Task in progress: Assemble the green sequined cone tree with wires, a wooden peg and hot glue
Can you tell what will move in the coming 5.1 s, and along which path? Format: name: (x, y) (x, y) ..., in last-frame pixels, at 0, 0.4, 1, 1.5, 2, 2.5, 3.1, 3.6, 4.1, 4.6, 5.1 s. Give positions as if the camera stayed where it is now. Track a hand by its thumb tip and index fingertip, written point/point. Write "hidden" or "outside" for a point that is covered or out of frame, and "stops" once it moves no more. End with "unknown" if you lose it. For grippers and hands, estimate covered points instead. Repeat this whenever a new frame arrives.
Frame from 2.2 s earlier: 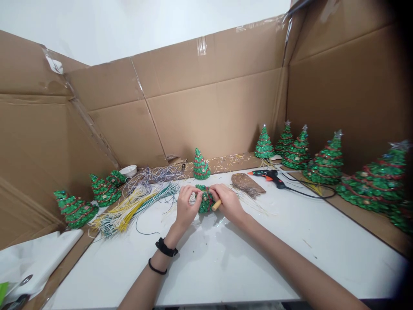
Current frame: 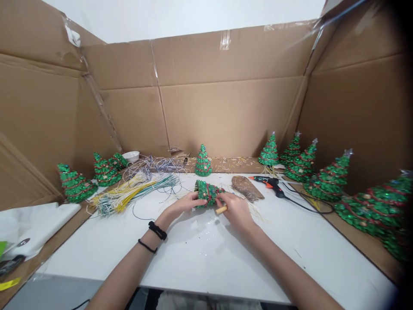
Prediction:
wooden peg tool: (221, 209) (219, 213) (218, 210) (214, 209) (212, 210) (214, 210) (215, 208) (213, 211) (219, 205) (230, 208) (227, 207)
left hand: (208, 202)/(212, 200) (209, 201)/(212, 201) (206, 203)/(211, 198) (196, 202)/(201, 201) (202, 201)/(208, 201) (205, 198)/(210, 201) (205, 200)/(209, 202) (206, 200)/(209, 202) (205, 201)/(212, 198) stops
right hand: (218, 199)/(217, 200) (217, 200)/(217, 204) (217, 201)/(216, 202) (217, 200)/(217, 204) (218, 201)/(216, 205) (224, 208)/(215, 200) (224, 207)/(215, 196) (222, 203)/(213, 197) (224, 199)/(215, 190) (233, 210)/(227, 213) (225, 199)/(223, 204)

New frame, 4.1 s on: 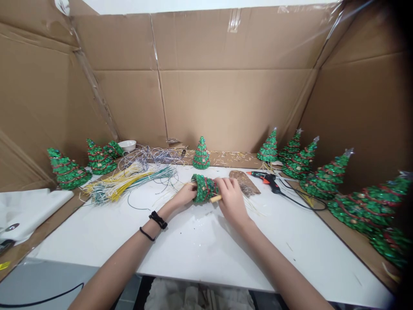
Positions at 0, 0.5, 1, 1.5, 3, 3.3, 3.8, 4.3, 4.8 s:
wooden peg tool: (216, 198) (226, 201) (224, 200) (232, 195) (218, 195) (219, 198) (214, 197) (215, 201) (216, 196)
left hand: (202, 193)/(209, 191) (200, 193)/(209, 190) (199, 193)/(208, 191) (195, 192)/(198, 196) (198, 191)/(203, 194) (197, 191)/(204, 193) stops
right hand: (221, 192)/(213, 183) (229, 203)/(223, 206) (222, 193)/(220, 197) (234, 193)/(226, 195) (223, 195)/(215, 192) (220, 196)/(217, 193) (219, 196)/(215, 196) (217, 194)/(215, 196) (222, 194)/(215, 195)

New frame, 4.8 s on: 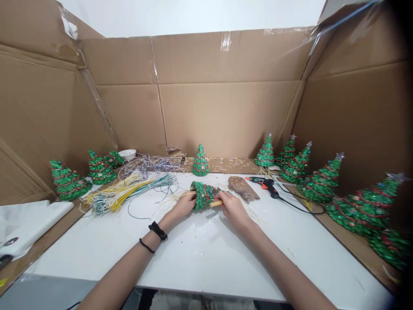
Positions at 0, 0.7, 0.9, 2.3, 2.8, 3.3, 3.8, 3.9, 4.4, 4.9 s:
wooden peg tool: (216, 203) (251, 179) (261, 187) (238, 192) (238, 192) (239, 192) (257, 182) (263, 181) (268, 186) (265, 186)
black and orange hot glue gun: (267, 183) (267, 183) (263, 181) (227, 182) (226, 182) (227, 181) (251, 170) (261, 173) (268, 183) (268, 182)
right hand: (221, 201)/(215, 202) (247, 179)/(246, 182) (262, 183)/(266, 179) (230, 186)/(230, 178) (230, 186)/(229, 178) (231, 186)/(229, 178) (251, 175)/(255, 170) (259, 176)/(264, 175) (266, 186)/(273, 186) (263, 180)/(270, 180)

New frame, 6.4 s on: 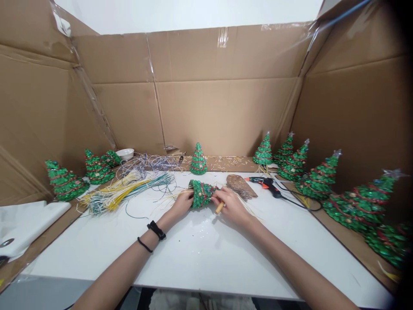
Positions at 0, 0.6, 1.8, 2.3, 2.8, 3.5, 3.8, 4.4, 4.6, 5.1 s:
wooden peg tool: (219, 208) (218, 208) (221, 204) (220, 201) stops
left hand: (197, 196)/(204, 199) (201, 197)/(207, 199) (203, 197)/(208, 194) (202, 197)/(209, 196) (203, 197)/(209, 198) (203, 196)/(210, 196) (202, 195)/(209, 194) stops
right hand: (214, 198)/(215, 204) (211, 198)/(213, 204) (211, 198)/(207, 186) stops

